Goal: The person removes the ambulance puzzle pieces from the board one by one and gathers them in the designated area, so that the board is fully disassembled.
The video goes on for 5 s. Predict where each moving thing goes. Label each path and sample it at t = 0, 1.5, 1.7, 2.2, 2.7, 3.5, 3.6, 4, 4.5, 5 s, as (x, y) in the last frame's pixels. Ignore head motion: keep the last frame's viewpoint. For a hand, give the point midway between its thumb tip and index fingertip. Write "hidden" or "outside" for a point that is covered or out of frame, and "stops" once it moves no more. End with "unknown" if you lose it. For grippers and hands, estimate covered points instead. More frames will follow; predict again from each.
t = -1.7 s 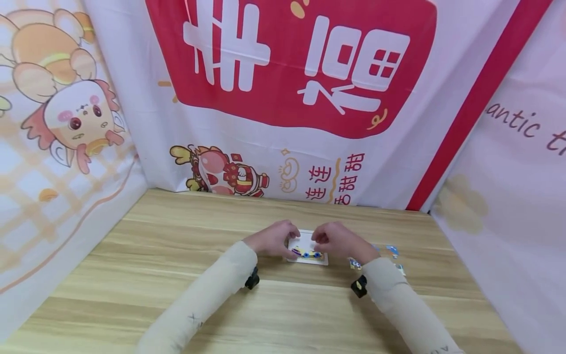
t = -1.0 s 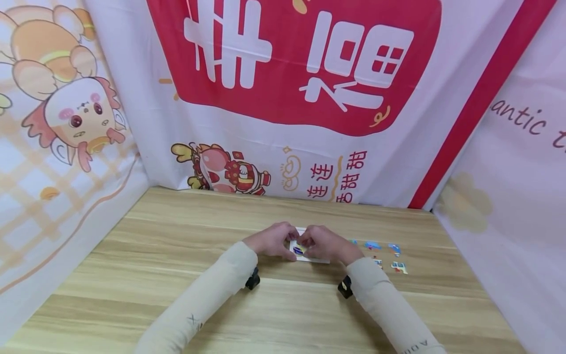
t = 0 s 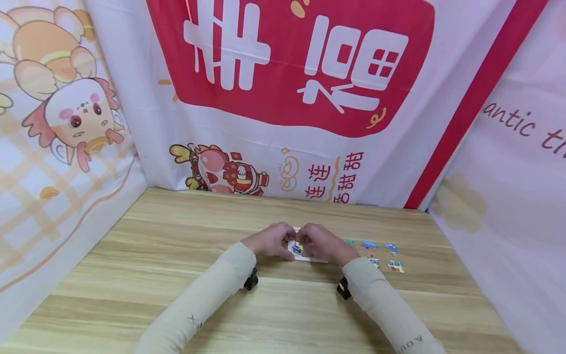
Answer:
yellow puzzle piece with blue and red stripe: (296, 249) (361, 282) stops
right hand: (295, 247) (357, 273) (356, 275) (353, 273) (330, 255) (308, 251) stops

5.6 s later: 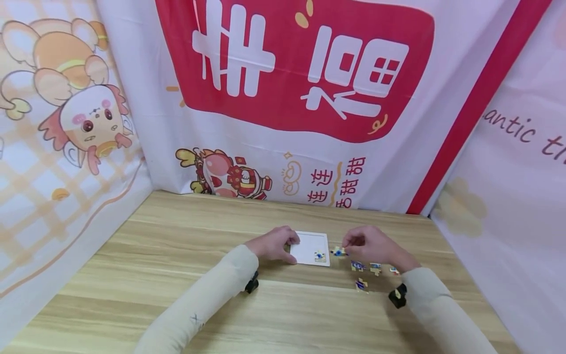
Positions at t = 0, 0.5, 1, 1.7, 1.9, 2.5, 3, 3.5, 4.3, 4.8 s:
yellow edge puzzle piece with blue wheel: (338, 253) (377, 267) (380, 288) stops
yellow corner puzzle piece with blue wheel: (319, 257) (319, 257) (319, 257) (319, 257) (319, 257) (319, 257) (320, 255) (322, 255) (404, 274) (403, 286)
right hand: (340, 249) (379, 263) (381, 283) (368, 274) (351, 263) (315, 253) (315, 255) (322, 248) (402, 270) (398, 281)

